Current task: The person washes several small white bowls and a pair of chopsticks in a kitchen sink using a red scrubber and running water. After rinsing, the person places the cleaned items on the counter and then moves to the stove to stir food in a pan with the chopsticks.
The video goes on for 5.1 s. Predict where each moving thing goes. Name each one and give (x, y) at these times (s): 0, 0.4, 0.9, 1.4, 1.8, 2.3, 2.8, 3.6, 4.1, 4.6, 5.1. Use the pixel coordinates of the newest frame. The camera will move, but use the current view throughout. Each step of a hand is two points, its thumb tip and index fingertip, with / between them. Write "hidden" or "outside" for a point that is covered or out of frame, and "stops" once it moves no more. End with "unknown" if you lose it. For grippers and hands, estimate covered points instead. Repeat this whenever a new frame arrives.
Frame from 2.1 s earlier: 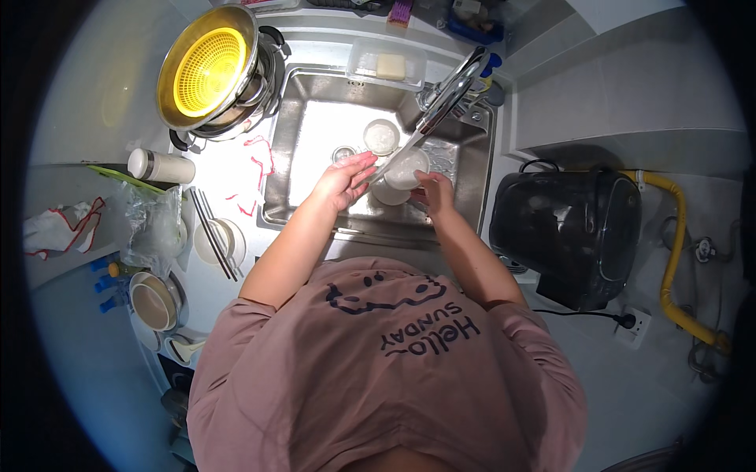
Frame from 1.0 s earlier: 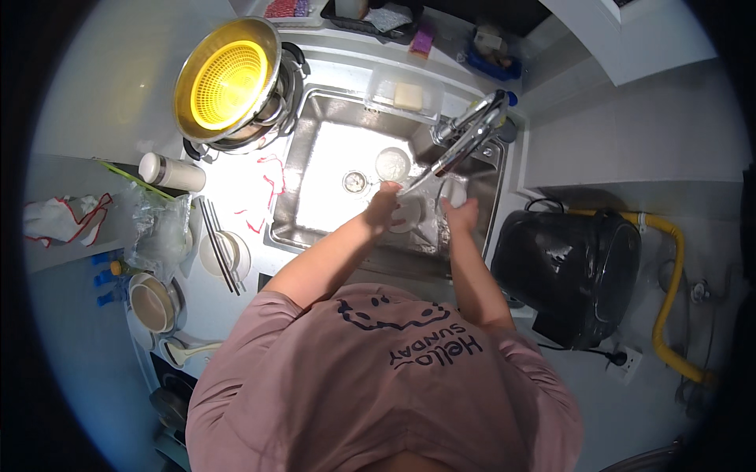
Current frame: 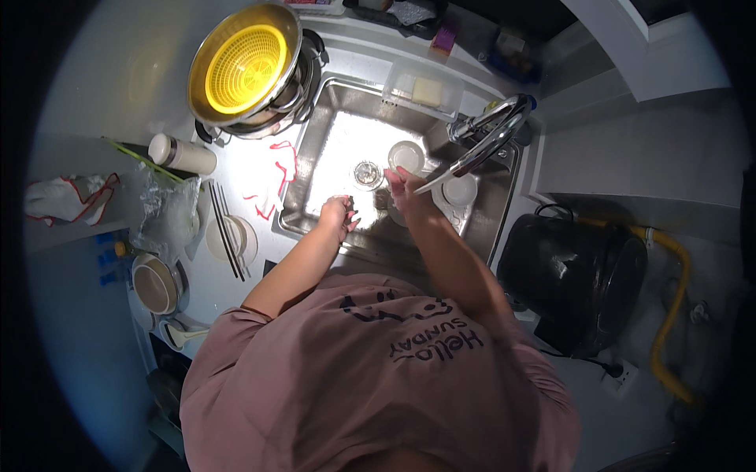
red scrubber cloth: outside outside outside outside outside (302, 2) outside (303, 221) (296, 192) (335, 191) (372, 195)
dish soap bottle with orange label: outside outside outside outside outside outside outside outside outside (426, 231) (435, 270)
left hand: (346, 200)/(349, 197) (334, 211)/(335, 207) (346, 223)/(344, 217) (353, 225)/(360, 213) (327, 53)/(334, 49) outside outside (304, 220)/(317, 204) (286, 185)/(304, 178) (319, 169)/(345, 159) (358, 175)/(381, 169)
right hand: (399, 168)/(394, 168) (435, 171)/(428, 178) (502, 121)/(499, 118) (424, 211)/(432, 193) (415, 222)/(425, 208) (421, 229)/(426, 223) (363, 186)/(368, 175) outside outside (463, 179)/(401, 184) (421, 237)/(414, 252)

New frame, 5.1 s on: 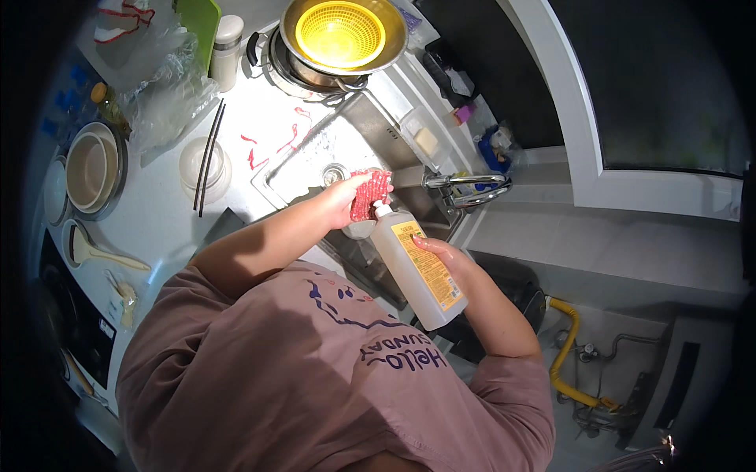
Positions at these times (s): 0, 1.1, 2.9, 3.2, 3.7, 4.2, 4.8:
red scrubber cloth: (371, 195) (305, 194) (328, 174) (331, 193) (323, 201) stops
dish soap bottle with orange label: (418, 267) (445, 87) (467, 54) stops
left hand: (368, 174)/(386, 179) (304, 174)/(319, 179) (319, 145)/(344, 155) (325, 162)/(347, 173) (318, 172)/(339, 180) stops
right hand: (417, 238)/(398, 250) (440, 79)/(464, 93) (420, 214)/(419, 216) (456, 186)/(446, 195) (450, 188)/(437, 194) stops

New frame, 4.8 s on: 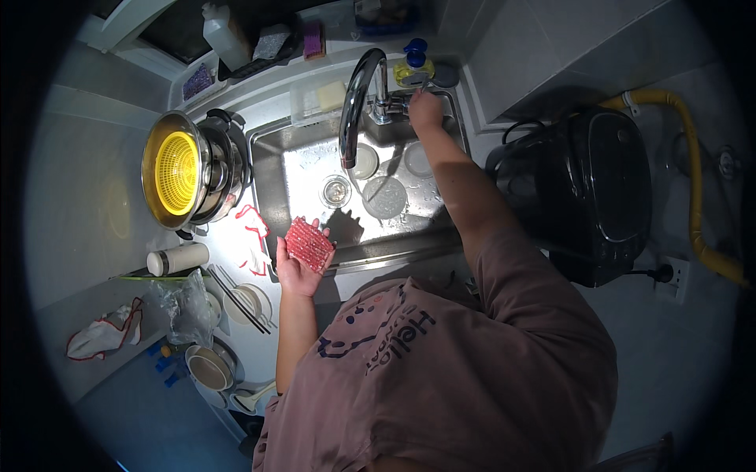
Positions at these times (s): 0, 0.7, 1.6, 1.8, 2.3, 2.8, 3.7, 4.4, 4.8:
small white bowl: (417, 158) (417, 158) (417, 158) (425, 160) (411, 200) (439, 191) (425, 194) (405, 185) (419, 211)
red scrubber cloth: (310, 244) (309, 245) (306, 246) (308, 252) (353, 237) (389, 211) (438, 221) (412, 207) (398, 200)
left hand: (279, 238)/(301, 219) (279, 238)/(301, 220) (277, 239)/(299, 221) (280, 245)/(298, 228) (350, 238)/(351, 230) (384, 204)/(381, 202) (428, 253)/(437, 220) (435, 242)/(431, 204) (396, 231)/(410, 213)
right hand: (416, 88)/(417, 104) (416, 89)/(416, 105) (432, 141)/(429, 149) (428, 174)/(427, 179) (425, 193)/(429, 199) (431, 191)/(444, 176) (450, 170)/(439, 172) (437, 167)/(427, 161) (425, 172)/(415, 184)

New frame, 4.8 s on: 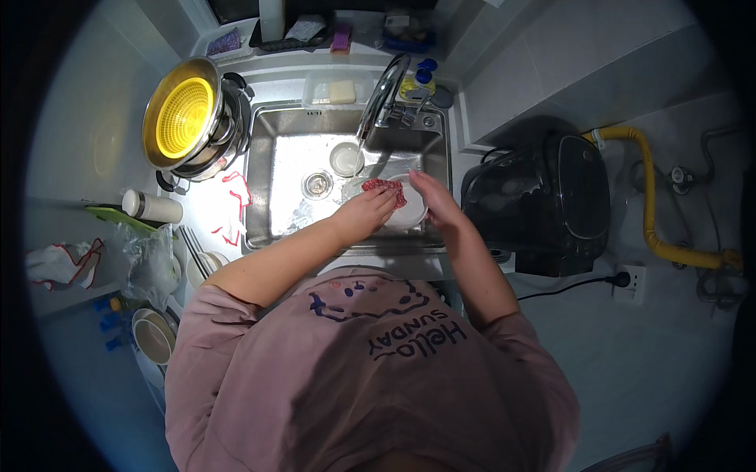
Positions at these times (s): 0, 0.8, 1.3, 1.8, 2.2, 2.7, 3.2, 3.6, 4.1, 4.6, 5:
small white bowl: (404, 202) (405, 198) (405, 199) (420, 199) (408, 194) (395, 173) (417, 202) (403, 181) (405, 183) (399, 172) (394, 210)
red scrubber cloth: (385, 191) (404, 186) (395, 175) (404, 183) (386, 188) (412, 176) (406, 172) (386, 191) (382, 177) (396, 187) (395, 187)
left hand: (377, 220)/(394, 204) (396, 225)/(414, 193) (402, 207)/(416, 186) (391, 227)/(408, 206) (388, 217)/(395, 207) (409, 195)/(420, 178) (387, 222)/(406, 193) (406, 241)/(409, 212) (416, 229)/(397, 189) (403, 230)/(414, 198) (376, 214)/(400, 199)
right hand: (415, 170)/(403, 179) (420, 166)/(406, 169) (422, 167)/(408, 166) (430, 168)/(417, 170) (419, 166)/(409, 170) (427, 173)/(418, 159) (426, 163)/(412, 174) (434, 160)/(418, 160) (434, 164)/(415, 158) (431, 158)/(411, 152) (405, 169)/(388, 180)

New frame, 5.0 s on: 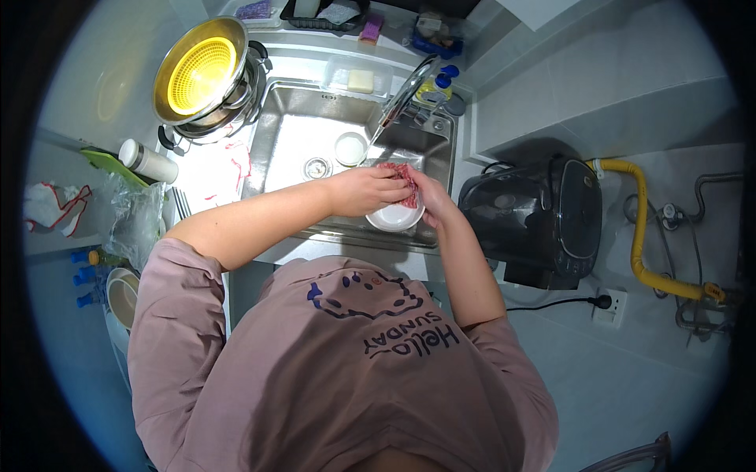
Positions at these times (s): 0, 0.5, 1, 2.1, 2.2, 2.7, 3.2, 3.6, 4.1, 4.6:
small white bowl: (396, 204) (389, 178) (386, 168) (358, 183) (355, 185) (350, 170) (343, 172) (341, 160) (329, 181) (325, 174)
red scrubber cloth: (400, 182) (386, 179) (372, 177) (345, 161) (340, 158) (327, 158) (318, 152) (317, 147) (317, 161) (314, 155)
left hand: (378, 205)/(404, 194) (388, 223)/(394, 203) (381, 217)/(393, 194) (355, 162)/(350, 164) (347, 164)/(348, 160) (325, 184)/(328, 169) (332, 179)/(336, 162) (314, 170)/(322, 157) (314, 162)/(319, 157) (310, 161)/(317, 153)
right hand: (413, 166)/(394, 173) (422, 164)/(405, 162) (416, 158)/(396, 155) (359, 173)/(366, 167) (355, 172)/(359, 170) (361, 152)/(346, 155) (355, 157)/(343, 154) (360, 146)/(327, 148) (334, 155)/(330, 158) (325, 150)/(328, 149)

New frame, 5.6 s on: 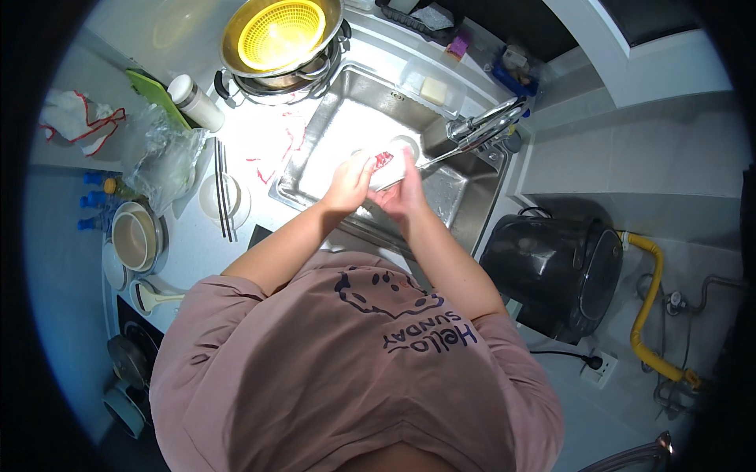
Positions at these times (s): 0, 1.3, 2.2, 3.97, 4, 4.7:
small white bowl: (387, 169) (356, 157) (390, 144) (394, 170) (395, 169) (405, 171)
red scrubber cloth: (382, 160) (329, 136) (373, 128) (385, 147) (382, 144) (339, 155)
left hand: (370, 161)/(379, 157) (323, 143)/(332, 138) (371, 143)/(386, 143) (373, 169)/(387, 156) (374, 166)/(387, 152) (334, 136)/(346, 141)
right hand: (407, 147)/(379, 152) (381, 155)/(367, 154) (396, 156)/(384, 152) (411, 157)/(396, 156) (411, 156)/(396, 156) (398, 190)/(399, 178)

